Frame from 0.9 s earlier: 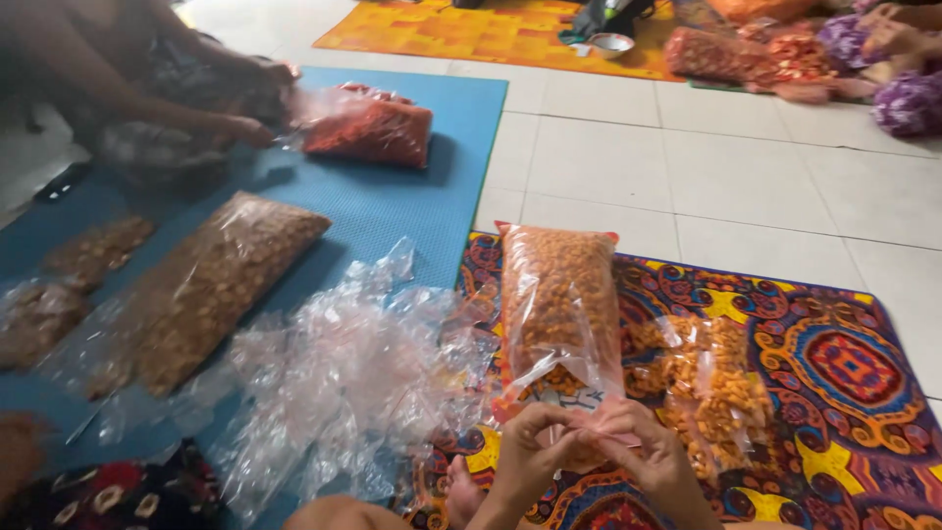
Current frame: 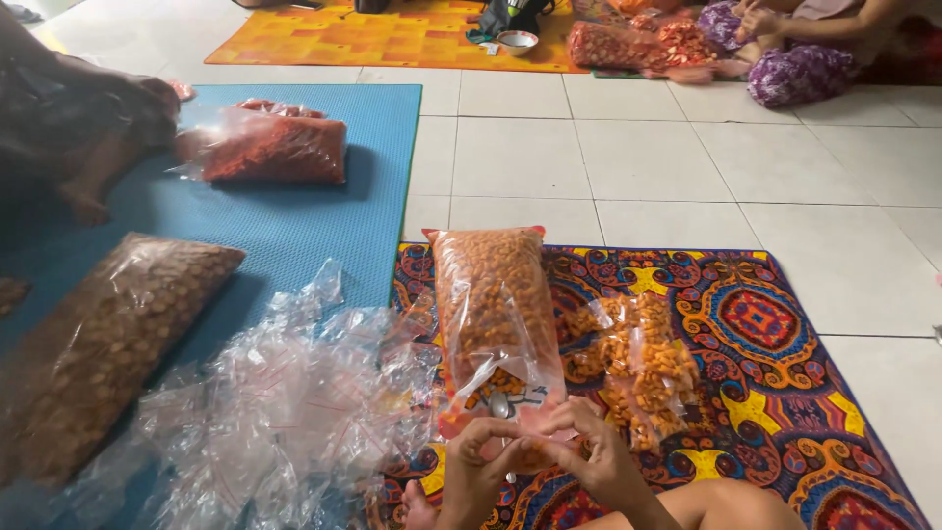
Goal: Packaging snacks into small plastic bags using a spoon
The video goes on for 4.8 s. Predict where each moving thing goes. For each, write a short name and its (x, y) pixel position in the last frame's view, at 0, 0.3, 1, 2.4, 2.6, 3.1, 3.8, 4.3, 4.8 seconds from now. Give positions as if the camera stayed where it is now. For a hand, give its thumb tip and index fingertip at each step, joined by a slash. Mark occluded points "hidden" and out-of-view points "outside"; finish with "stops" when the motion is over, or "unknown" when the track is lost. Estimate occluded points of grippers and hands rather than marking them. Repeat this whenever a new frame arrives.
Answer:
small zip bag filled with orange snacks: (533, 449) (530, 455) (535, 461) (518, 481) (525, 503) (629, 374) (653, 360) (646, 367) (646, 367)
small empty clear zip bag: hidden hidden hidden hidden hidden hidden (408, 418) (434, 438) (476, 476)
left hand: (528, 439)/(524, 434) (534, 446)/(528, 442) (535, 445)/(530, 446) (515, 471)/(503, 471) (517, 493)/(502, 491) (420, 468)/(419, 453) (452, 449)/(447, 425) (444, 465)/(442, 462) (474, 467)/(456, 435)
right hand: (543, 438)/(546, 442) (540, 446)/(542, 448) (538, 450)/(546, 452) (538, 470)/(548, 476) (548, 486)/(557, 491) (651, 369)/(654, 375) (658, 365)/(670, 356) (516, 447)/(517, 435) (485, 483)/(492, 444)

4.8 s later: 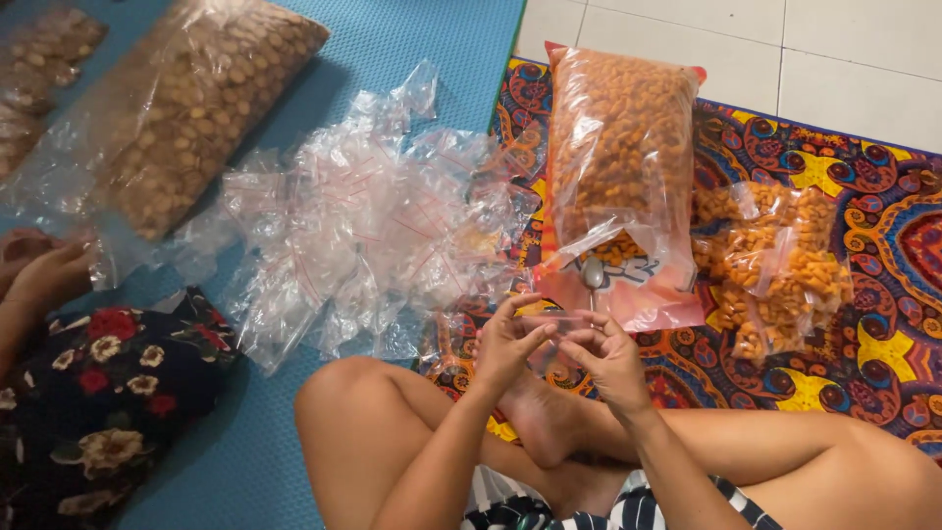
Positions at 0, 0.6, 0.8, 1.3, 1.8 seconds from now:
small empty clear zip bag: (553, 336) (542, 340) (539, 331) (537, 358) (531, 326)
left hand: (556, 327)/(541, 291) (546, 338)/(544, 304) (550, 341)/(547, 308) (546, 371)/(555, 331) (553, 340)/(543, 309)
right hand: (561, 344)/(577, 309) (545, 348)/(546, 341) (552, 351)/(545, 340) (543, 377)/(546, 373) (583, 324)/(591, 316)

